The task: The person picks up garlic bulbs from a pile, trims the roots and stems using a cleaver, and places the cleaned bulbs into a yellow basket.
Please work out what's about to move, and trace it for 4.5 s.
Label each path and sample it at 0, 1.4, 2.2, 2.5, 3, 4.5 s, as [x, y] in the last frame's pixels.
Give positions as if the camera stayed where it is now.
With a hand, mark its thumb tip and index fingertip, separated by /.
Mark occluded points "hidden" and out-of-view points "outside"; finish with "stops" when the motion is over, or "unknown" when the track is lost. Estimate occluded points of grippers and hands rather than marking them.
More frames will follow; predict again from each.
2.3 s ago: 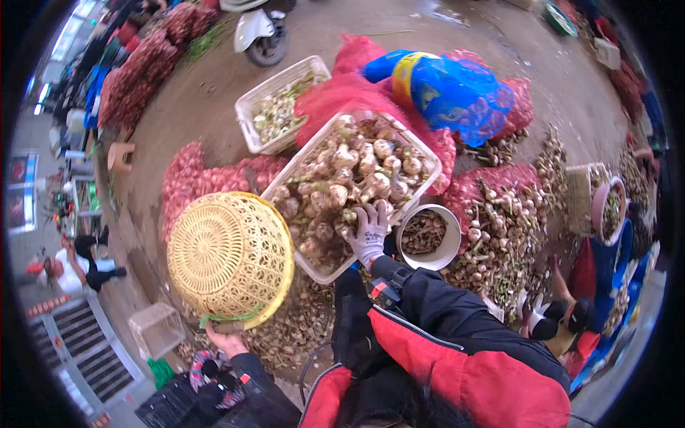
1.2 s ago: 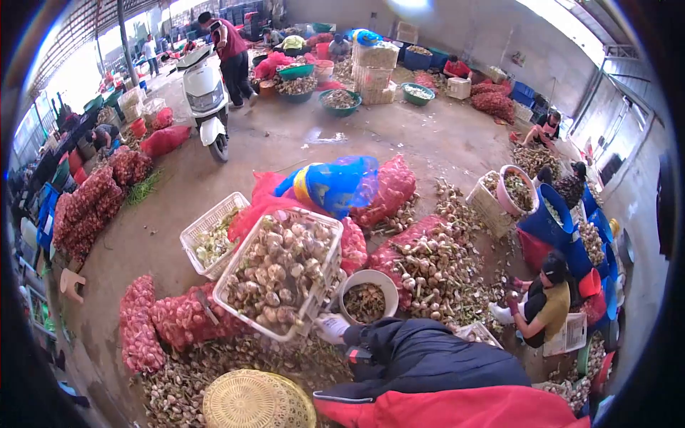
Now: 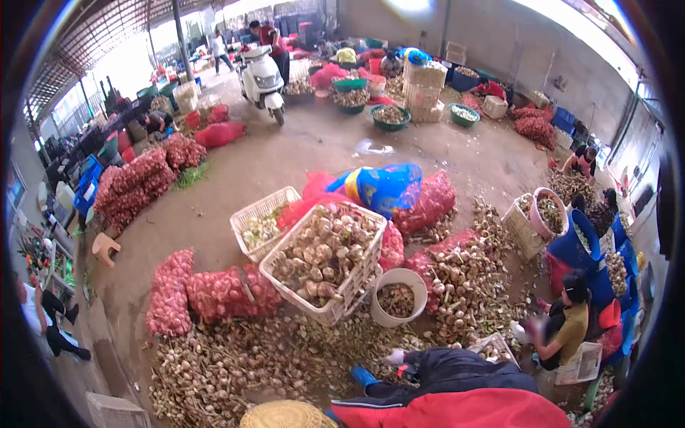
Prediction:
yellow woven basket: [287, 417] outside [324, 387] [336, 376] [347, 384] [365, 390]
cleaver with wooden handle: hidden outside [321, 397] [315, 401] [294, 393] [307, 417]
left hand: [255, 405]/[257, 397] outside [332, 398]/[330, 397] [327, 400]/[326, 399] [302, 388]/[301, 388] [318, 417]/[316, 418]
right hand: [379, 359]/[388, 362] [379, 405]/[381, 403] [378, 371]/[379, 371] [365, 368]/[367, 368] [344, 362]/[344, 352] [357, 363]/[352, 360]

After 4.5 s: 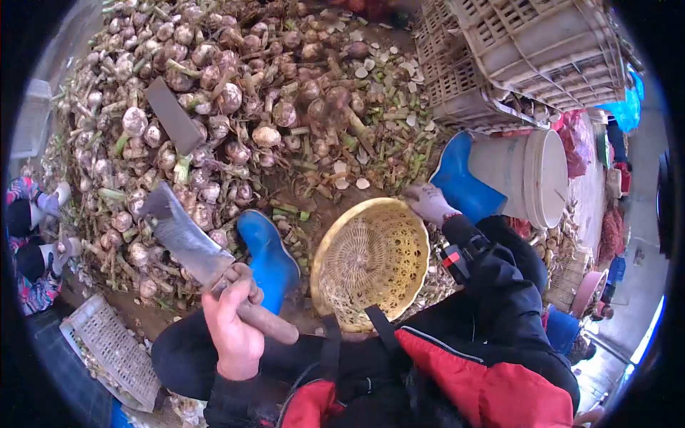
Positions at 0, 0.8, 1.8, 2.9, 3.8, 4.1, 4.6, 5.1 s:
cleaver with wooden handle: [205, 255] [216, 249] [295, 242] [286, 240] [204, 219] [201, 218] [217, 231] [221, 233]
garlic bulb: hidden [382, 175] [354, 242] [355, 257] hidden hidden [395, 238] [395, 238]
handful of garlic scraps: hidden hidden hidden hidden [327, 184] [311, 187] [473, 149] hidden
left hand: [240, 282]/[232, 278] [255, 277]/[243, 267] [331, 279]/[333, 242] [287, 254]/[286, 244] [240, 247]/[231, 239] [240, 247]/[234, 240] [255, 259]/[249, 246] [261, 263]/[253, 249]
right hand: [409, 201]/[403, 185] [379, 178]/[384, 174] [361, 283]/[352, 233] [354, 304]/[350, 255] [323, 174]/[332, 167] [313, 190]/[318, 178] [502, 133]/[510, 132] [361, 188]/[359, 162]

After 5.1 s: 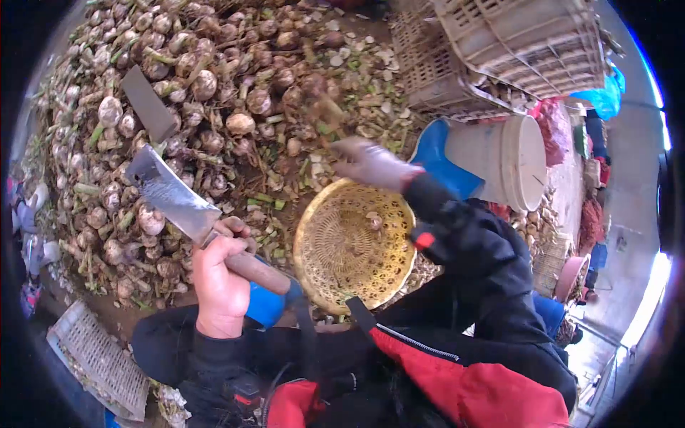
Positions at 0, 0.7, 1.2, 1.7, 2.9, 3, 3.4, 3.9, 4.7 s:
cleaver with wooden handle: [193, 214] [281, 208] [242, 191] [261, 207] [336, 243] [325, 237] [300, 219] [277, 181] [317, 240]
garlic bulb: hidden [262, 188] [303, 216] [325, 210] hidden hidden hidden hidden hidden
garlic bulb: hidden hidden hidden hidden [325, 216] [329, 215] [316, 237] [337, 205] hidden
garlic bulb: hidden hidden hidden hidden hidden hidden hidden [318, 111] [301, 213]
left hand: [235, 245]/[226, 231] [253, 223]/[245, 213] [258, 241]/[253, 231] [285, 257]/[283, 252] [287, 253]/[287, 239] [284, 244]/[283, 235] [294, 243]/[293, 220] [279, 227]/[274, 222] [278, 248]/[275, 236]
right hand: [337, 170]/[334, 145] [269, 229]/[252, 177] [288, 243]/[287, 198] [325, 210]/[318, 194] [319, 262]/[316, 198] [318, 266]/[316, 204] [309, 220]/[298, 203] [314, 114]/[323, 105] [304, 259]/[290, 202]

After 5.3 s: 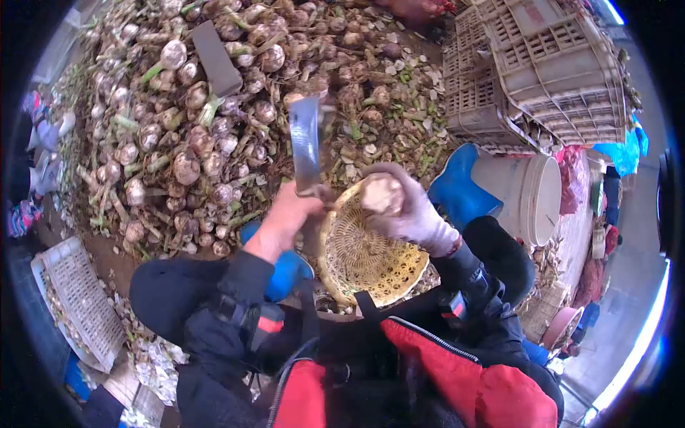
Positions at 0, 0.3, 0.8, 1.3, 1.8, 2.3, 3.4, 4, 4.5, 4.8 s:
cleaver with wooden handle: [307, 155] [328, 200] [308, 191] [337, 192] [299, 163] [280, 140] [372, 208] [349, 169] [318, 161] [311, 153]
garlic bulb: [381, 195] [363, 219] [373, 195] [370, 207] hidden hidden hidden hidden hidden hidden
garlic bulb: hidden hidden hidden hidden hidden [348, 112] [374, 182] [367, 208] [380, 218] hidden
left hand: [320, 206]/[329, 191] [336, 212]/[340, 190] [313, 204]/[306, 198] [325, 200]/[317, 197] [324, 206]/[317, 172] [306, 178]/[303, 173] [330, 209]/[331, 198] [343, 215]/[350, 192] [317, 203]/[314, 197] [320, 194]/[317, 189]
right hand: [370, 227]/[367, 175] [356, 199]/[345, 185] [357, 178]/[356, 175] [364, 187]/[350, 184] [359, 155]/[356, 148] [342, 125]/[360, 105] [370, 223]/[378, 162] [365, 210]/[362, 181] [378, 165]/[373, 152] [368, 106]/[383, 112]

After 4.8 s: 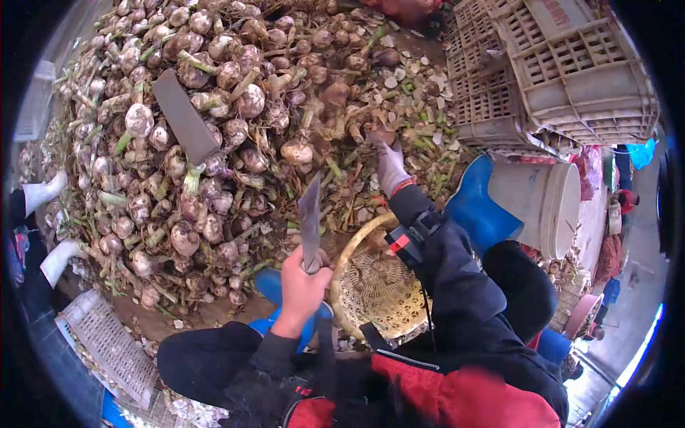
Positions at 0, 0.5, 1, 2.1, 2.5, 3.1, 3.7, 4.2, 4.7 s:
cleaver with wooden handle: [310, 223] [362, 278] [298, 238] [244, 226] [331, 265] [368, 306] [301, 267] [361, 313] outside
garlic bulb: [379, 135] [356, 251] [380, 310] hidden hidden hidden hidden hidden hidden
large pale garlic bulb: [298, 152] [298, 152] [298, 152] [289, 171] [312, 240] [364, 282] [391, 321] hidden hidden
left hand: [327, 269]/[323, 263] [327, 283]/[323, 276] [316, 287]/[321, 265] [283, 265]/[279, 257] [296, 281]/[288, 273] [337, 312]/[339, 299] [307, 281]/[306, 271] [365, 350]/[362, 341] outside
right hand: [370, 136]/[387, 135] [355, 285]/[351, 230] [367, 339]/[365, 286] [283, 166]/[291, 156] [318, 271]/[315, 258] [360, 323]/[359, 269] [381, 359]/[382, 303] [503, 348]/[527, 293] unknown

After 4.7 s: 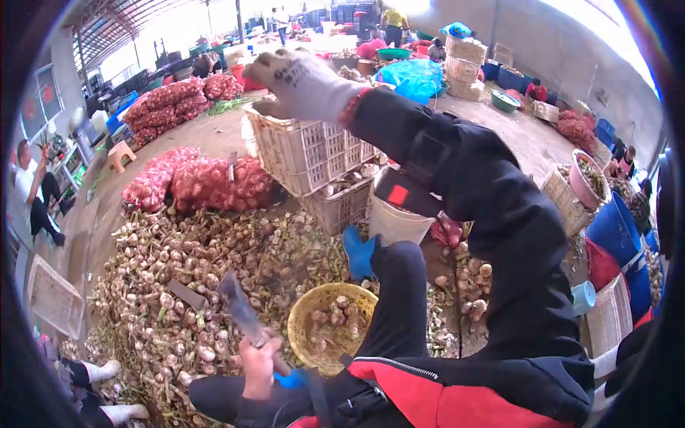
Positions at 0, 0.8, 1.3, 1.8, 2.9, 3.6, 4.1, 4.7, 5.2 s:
cleaver with wooden handle: [245, 316] [324, 308] [287, 347] [282, 350] [307, 343] [315, 351] [324, 348] [324, 352] [314, 356]
left hand: [278, 338]/[270, 330] [356, 329]/[359, 306] [325, 359]/[319, 352] [319, 358]/[312, 355] [342, 357]/[338, 348] [350, 363]/[346, 353] [360, 366]/[357, 356] [358, 366]/[354, 359] [343, 368]/[340, 360]
right hand: [256, 109]/[250, 77] [278, 256]/[272, 240] [299, 312]/[296, 302] [301, 357]/[289, 346] [313, 359]/[310, 361] [320, 372]/[316, 375] [325, 370]/[319, 371] [329, 371]/[325, 373] [323, 370]/[321, 368]

